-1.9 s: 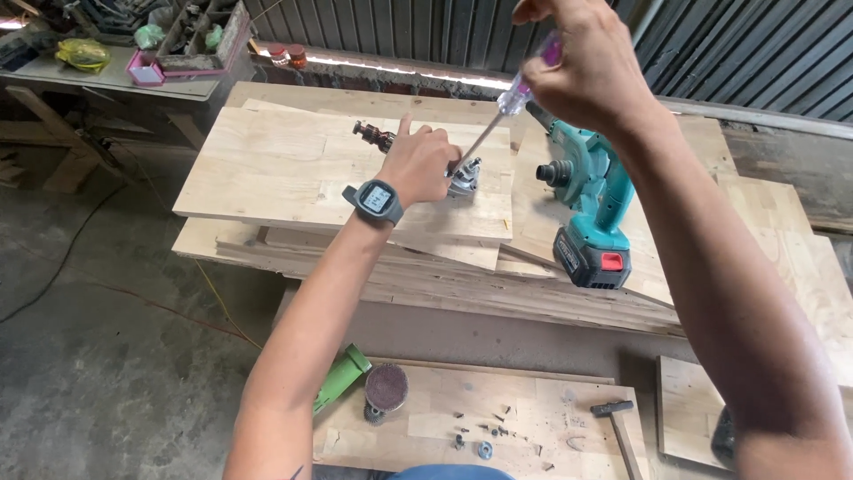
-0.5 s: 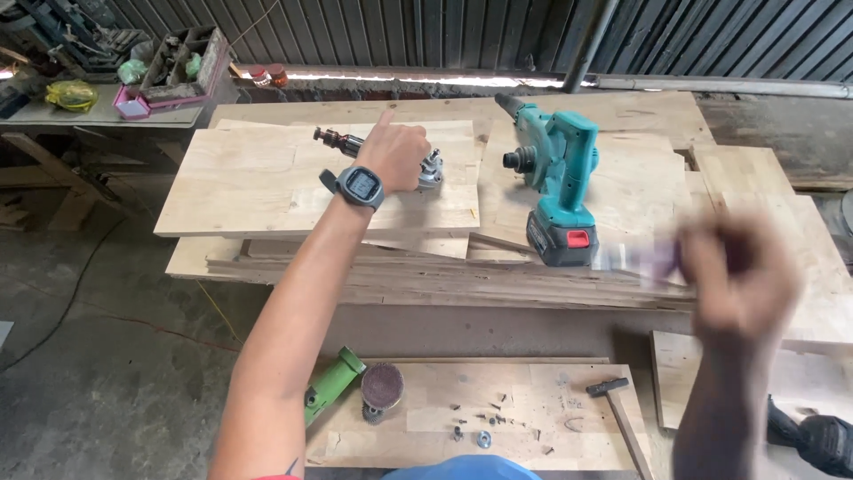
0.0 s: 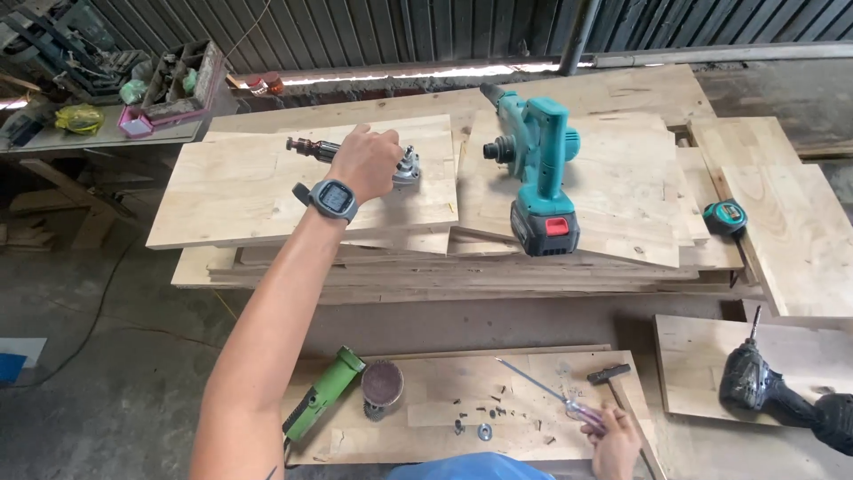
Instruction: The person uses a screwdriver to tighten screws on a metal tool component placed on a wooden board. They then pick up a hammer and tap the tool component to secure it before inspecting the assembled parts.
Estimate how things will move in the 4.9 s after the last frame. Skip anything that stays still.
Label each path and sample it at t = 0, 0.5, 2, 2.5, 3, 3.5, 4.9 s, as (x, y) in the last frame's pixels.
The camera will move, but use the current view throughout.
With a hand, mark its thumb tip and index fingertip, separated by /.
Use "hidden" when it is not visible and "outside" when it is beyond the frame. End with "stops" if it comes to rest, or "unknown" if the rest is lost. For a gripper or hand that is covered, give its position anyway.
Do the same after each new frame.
purple-handled screwdriver: (562, 400) (541, 405) (539, 411) (513, 394) stops
left hand: (383, 159)/(384, 173) (387, 163)/(389, 164) (381, 133)/(380, 141) (438, 404)/(434, 400) (445, 405)/(439, 403) (391, 207)/(365, 137) (383, 185)/(391, 153)
right hand: (606, 410)/(600, 405) (577, 417)/(574, 408) (555, 417)/(564, 397) (421, 226)/(430, 171) (394, 192)/(400, 144) (409, 154)/(401, 138) (403, 172)/(408, 150)

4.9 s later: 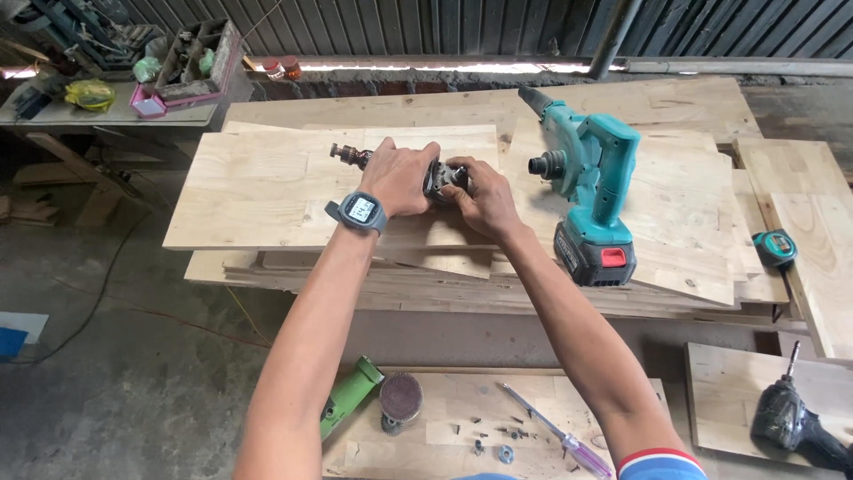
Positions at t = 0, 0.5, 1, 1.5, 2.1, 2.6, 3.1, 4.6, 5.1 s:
motor armature with metal gear housing: (407, 171) (409, 165) (397, 176) (396, 178) (397, 189) (395, 191) (401, 184) (409, 177) (402, 181)
metal gear cover with spindle: (453, 177) (458, 166) (474, 150) (462, 160) (464, 176) (463, 174) (461, 169) (455, 171) (467, 169)
left hand: (420, 199)/(430, 165) (419, 194)/(434, 157) (420, 208)/(417, 161) (404, 199)/(399, 145) (407, 207)/(399, 176) (403, 206)/(396, 177) (410, 205)/(401, 172) (401, 190)/(402, 172) (408, 196)/(402, 175)
right hand: (442, 187)/(449, 163) (448, 177)/(459, 148) (492, 137)/(472, 138) (479, 152)/(464, 145) (480, 162)/(463, 155) (482, 159)/(466, 156) (470, 156)/(460, 152) (459, 151)/(454, 164) (470, 153)/(467, 158)

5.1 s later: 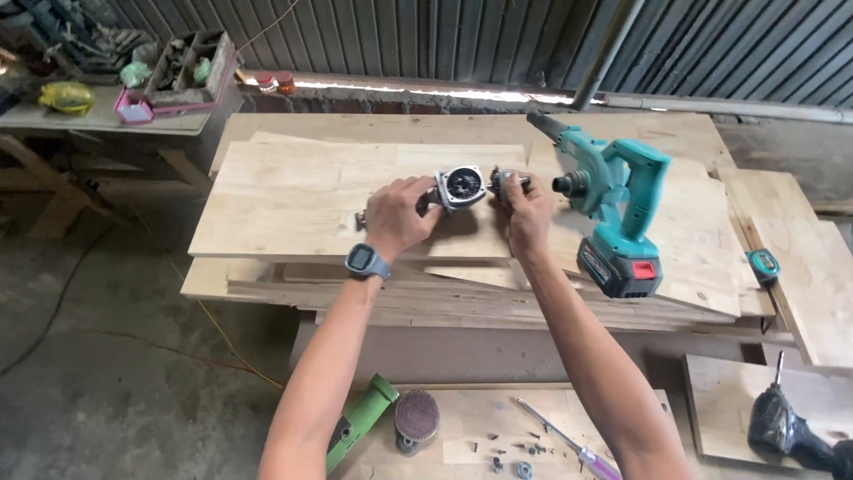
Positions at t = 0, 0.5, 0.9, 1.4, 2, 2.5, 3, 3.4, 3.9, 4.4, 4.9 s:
motor armature with metal gear housing: (432, 196) (431, 194) (432, 194) (432, 193) (435, 194) (438, 193) (431, 193) (422, 252) (442, 349) (464, 357) (473, 361)
metal gear cover with spindle: (505, 185) (509, 186) (508, 188) (507, 186) (503, 185) (503, 184) (520, 197) (560, 317) (569, 415) (580, 412) (585, 413)
left hand: (441, 211)/(437, 189) (443, 204)/(434, 189) (439, 206)/(433, 187) (440, 206)/(434, 188) (440, 202)/(437, 190) (435, 212)/(436, 192) (433, 209)/(434, 186) (424, 261)/(423, 245) (434, 357)/(444, 336) (465, 372)/(469, 349) (471, 372)/(474, 349)
right hand: (512, 170)/(506, 175) (507, 170)/(500, 173) (507, 171)/(501, 174) (505, 170)/(499, 171) (510, 168)/(506, 170) (505, 169)/(516, 170) (538, 180)/(529, 180) (568, 309)/(561, 293) (554, 412)/(564, 404) (562, 414)/(576, 405) (569, 416)/(588, 406)

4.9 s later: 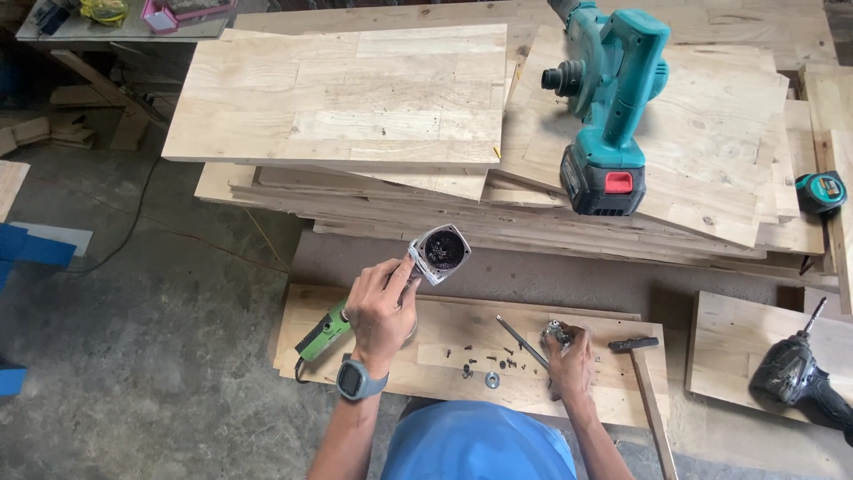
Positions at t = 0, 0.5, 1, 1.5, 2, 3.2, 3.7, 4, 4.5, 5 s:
motor armature with metal gear housing: (413, 268) (419, 263) (418, 267) (436, 272) (457, 270) (486, 273) (469, 286) (460, 264) stops
left hand: (413, 279)/(411, 256) (430, 281)/(417, 258) (433, 278)/(418, 263) (444, 290)/(422, 253) (462, 292)/(449, 254) (495, 299)/(474, 259) (459, 324)/(454, 271) (463, 267)/(450, 247) (487, 247)/(447, 242) (491, 242)/(445, 235)
right hand: (548, 337)/(571, 330) (550, 338)/(578, 326) (542, 335)/(571, 320) (462, 276)/(476, 221) (487, 243)/(470, 236) (548, 232)/(490, 235) (519, 254)/(471, 251) (515, 252)/(455, 251) (511, 270)/(479, 253) (493, 268)/(452, 271)

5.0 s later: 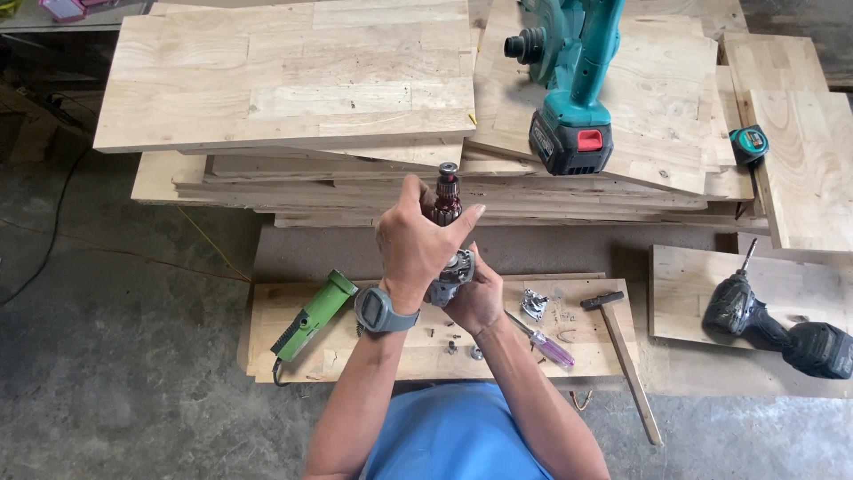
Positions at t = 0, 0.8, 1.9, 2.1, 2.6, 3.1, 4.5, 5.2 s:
motor armature with metal gear housing: (448, 237) (451, 258) (434, 228) (433, 223) (418, 221) (417, 228) (415, 238) (407, 239)
wooden-handled hammer: (625, 360) (625, 360) (627, 351) (580, 340) (490, 323) (488, 328) (483, 322) (475, 322)
left hand: (479, 209)/(432, 207) (489, 229)/(466, 236) (430, 199)/(435, 199) (436, 203)/(439, 210) (423, 203)/(424, 212) (427, 211)/(427, 219) (417, 217)/(418, 232) (405, 218)/(407, 228)
right hand: (475, 240)/(435, 247) (455, 256)/(443, 281) (614, 333)/(624, 329) (574, 307)/(567, 303) (466, 312)/(467, 257) (464, 313)/(466, 257) (464, 306)/(461, 254) (452, 309)/(450, 257)

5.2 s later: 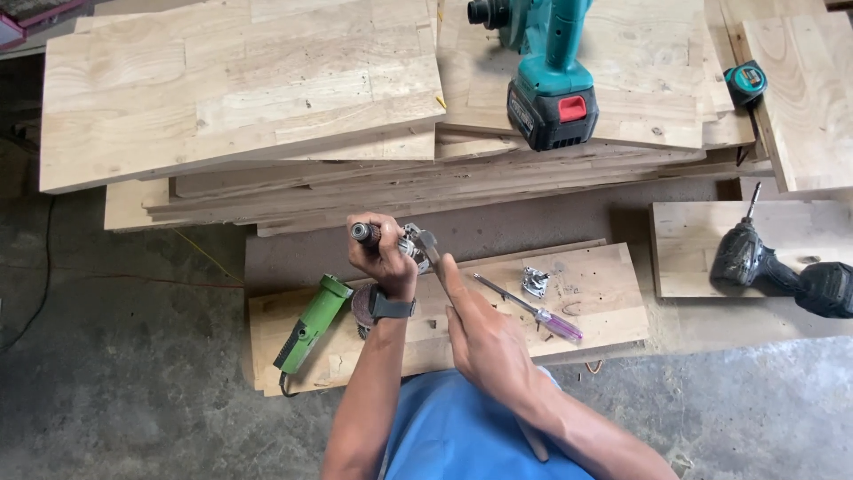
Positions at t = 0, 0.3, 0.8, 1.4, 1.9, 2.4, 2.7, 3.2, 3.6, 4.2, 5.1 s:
motor armature with metal gear housing: (393, 243) (398, 241) (399, 243) (397, 246) (402, 251) (406, 248) (411, 245) (446, 240) (473, 240) (458, 244) (640, 368)
wooden-handled hammer: (473, 331) (478, 331) (475, 332) (477, 334) (480, 325) (497, 291) (491, 295) (494, 305) (514, 323) (528, 319) (711, 388)
left hand: (387, 222)/(391, 231) (391, 220)/(396, 235) (395, 224)/(400, 240) (391, 229)/(395, 239) (386, 231)/(390, 242) (373, 216)/(379, 226) (379, 210)/(384, 218) (448, 213)/(443, 201) (492, 259)/(490, 222) (481, 256)/(471, 238) (639, 401)/(634, 348)
right hand: (450, 312)/(441, 258) (457, 308)/(444, 256) (452, 309)/(442, 259) (452, 312)/(440, 261) (451, 299)/(448, 253) (458, 277)/(468, 243) (463, 274)/(461, 246) (480, 266)/(470, 258) (491, 266)/(488, 266) (506, 275)/(495, 273) (668, 362)/(659, 319)

